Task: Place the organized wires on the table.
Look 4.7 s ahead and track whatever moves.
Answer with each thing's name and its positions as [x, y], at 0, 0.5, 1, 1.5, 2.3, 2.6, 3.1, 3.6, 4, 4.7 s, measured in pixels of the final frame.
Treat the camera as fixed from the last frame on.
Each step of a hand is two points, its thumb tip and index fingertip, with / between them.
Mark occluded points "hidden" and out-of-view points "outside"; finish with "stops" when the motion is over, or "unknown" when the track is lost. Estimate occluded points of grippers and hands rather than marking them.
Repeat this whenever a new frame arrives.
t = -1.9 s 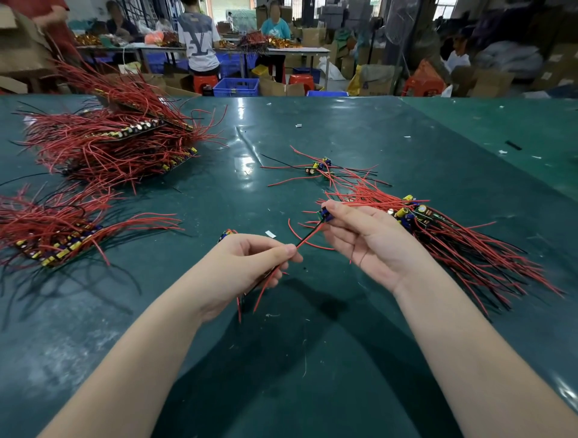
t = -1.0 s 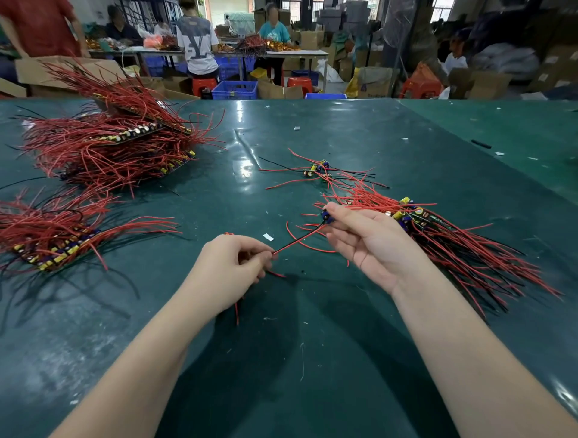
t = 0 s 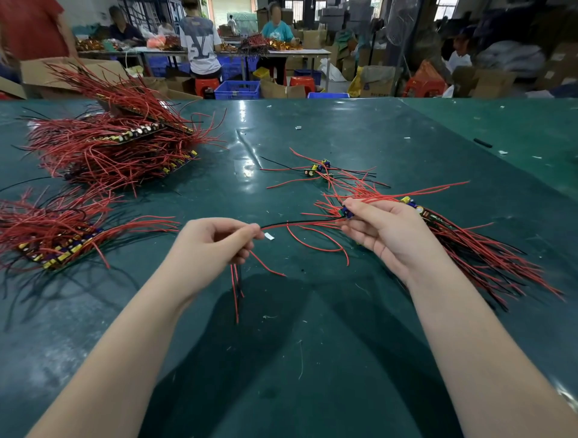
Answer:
small circuit board with red and black wires: [346, 211] [344, 216] [350, 207] [347, 201] [286, 235] [279, 225] [295, 274] [292, 268] [293, 270] [287, 255]
left hand: [255, 226]/[265, 238] [286, 279]/[283, 291] [260, 237]/[268, 246] [241, 220]/[248, 228] [281, 228]/[292, 237] [279, 227]/[288, 234] [302, 272]/[303, 282] [300, 265]/[301, 277] [299, 265]/[300, 278] [291, 248]/[296, 263]
right hand: [345, 202]/[345, 207] [342, 205]/[341, 210] [348, 198]/[350, 203] [363, 187]/[347, 189] [307, 219]/[298, 222] [308, 216]/[299, 215] [295, 241]/[292, 246] [308, 241]/[304, 245] [312, 262]/[309, 266] [314, 220]/[312, 224]

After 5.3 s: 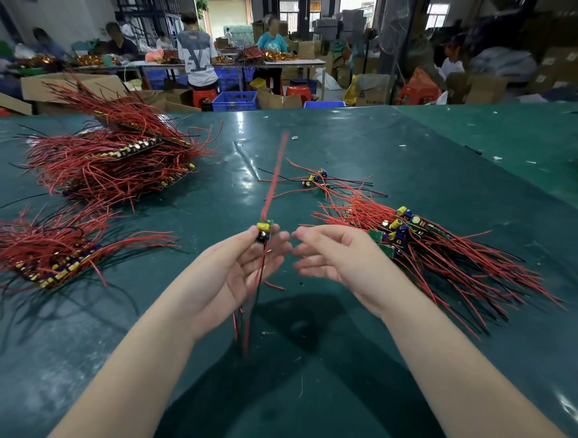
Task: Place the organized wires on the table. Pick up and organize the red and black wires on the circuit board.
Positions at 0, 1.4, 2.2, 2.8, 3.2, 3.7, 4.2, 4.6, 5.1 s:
small circuit board with red and black wires: hidden [224, 256] [273, 265] [291, 274] [287, 273] [268, 267] [270, 254] stops
left hand: [258, 229]/[283, 230] [234, 253]/[238, 236] [272, 257]/[279, 255] [295, 280]/[294, 239] [295, 278]/[297, 255] [293, 288]/[286, 259] [282, 253]/[289, 252] [287, 257]/[295, 256] [283, 252]/[296, 257]
right hand: [298, 232]/[292, 240] [319, 234]/[314, 227] [282, 264]/[267, 249] [289, 244]/[286, 249] [299, 243]/[295, 239] [301, 235]/[295, 232] [309, 220]/[298, 222] [302, 251]/[297, 241] [304, 245]/[298, 240]

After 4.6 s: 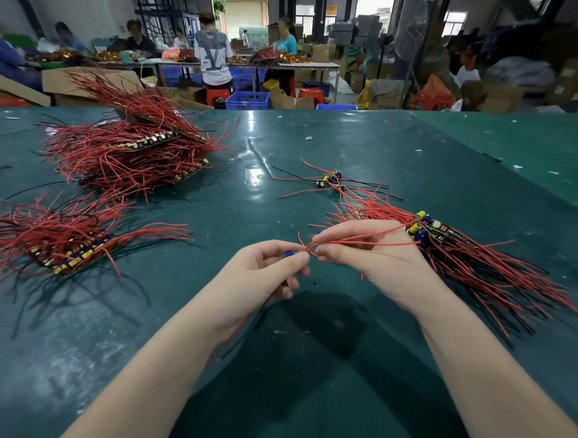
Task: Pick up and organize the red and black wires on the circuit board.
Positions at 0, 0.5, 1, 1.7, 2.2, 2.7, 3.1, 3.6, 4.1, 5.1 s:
small circuit board with red and black wires: [294, 255] [294, 255] [292, 251] [299, 266] [293, 249] [304, 253] [298, 249] [293, 251] [295, 251] [299, 248]
left hand: [304, 258]/[312, 257] [302, 252]/[313, 258] [300, 253]/[309, 254] [309, 271]/[311, 272] [298, 249]/[305, 253] [302, 254]/[310, 253] [299, 252]/[306, 249] [301, 254]/[305, 251] [302, 257]/[307, 253] [297, 247]/[310, 238]
right hand: [320, 252]/[316, 242] [323, 246]/[318, 240] [321, 241]/[317, 234] [322, 266]/[321, 259] [313, 256]/[316, 248] [322, 244]/[330, 235] [328, 232]/[326, 232] [327, 243]/[326, 241] [331, 231]/[327, 235] [307, 246]/[301, 248]

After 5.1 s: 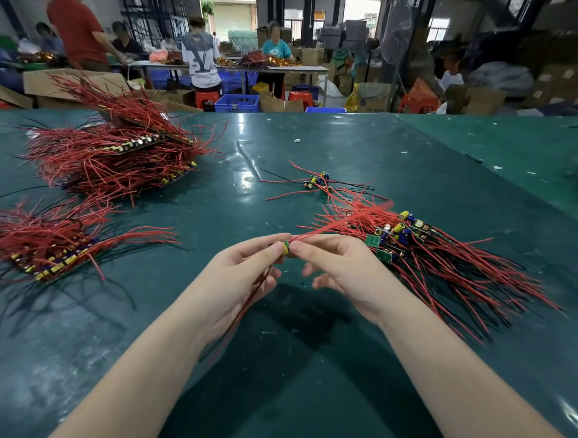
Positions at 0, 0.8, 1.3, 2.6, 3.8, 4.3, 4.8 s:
small circuit board with red and black wires: [284, 248] [295, 253] [299, 254] [309, 257] [310, 256] [332, 228] [337, 203]
left hand: [283, 247]/[296, 239] [285, 263]/[298, 275] [284, 263]/[291, 276] [286, 266]/[298, 279] [274, 258]/[277, 277] [255, 228]/[267, 245] [230, 206]/[258, 215]
right hand: [292, 247]/[286, 249] [301, 253]/[298, 247] [303, 258]/[298, 251] [313, 268]/[304, 258] [317, 262]/[306, 254] [336, 235]/[325, 231] [371, 190]/[332, 203]

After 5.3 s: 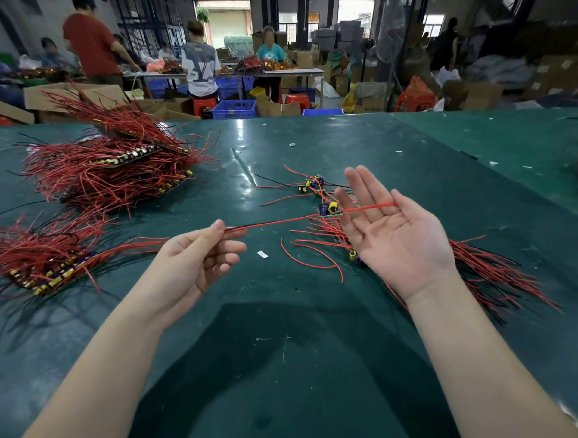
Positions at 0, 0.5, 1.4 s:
small circuit board with red and black wires: [330, 209] [343, 208] hidden
left hand: [222, 222]/[245, 230] [237, 228]/[263, 241] [243, 238]/[265, 245]
right hand: [382, 191]/[353, 170] [399, 176]/[372, 158] [358, 234]/[348, 194]

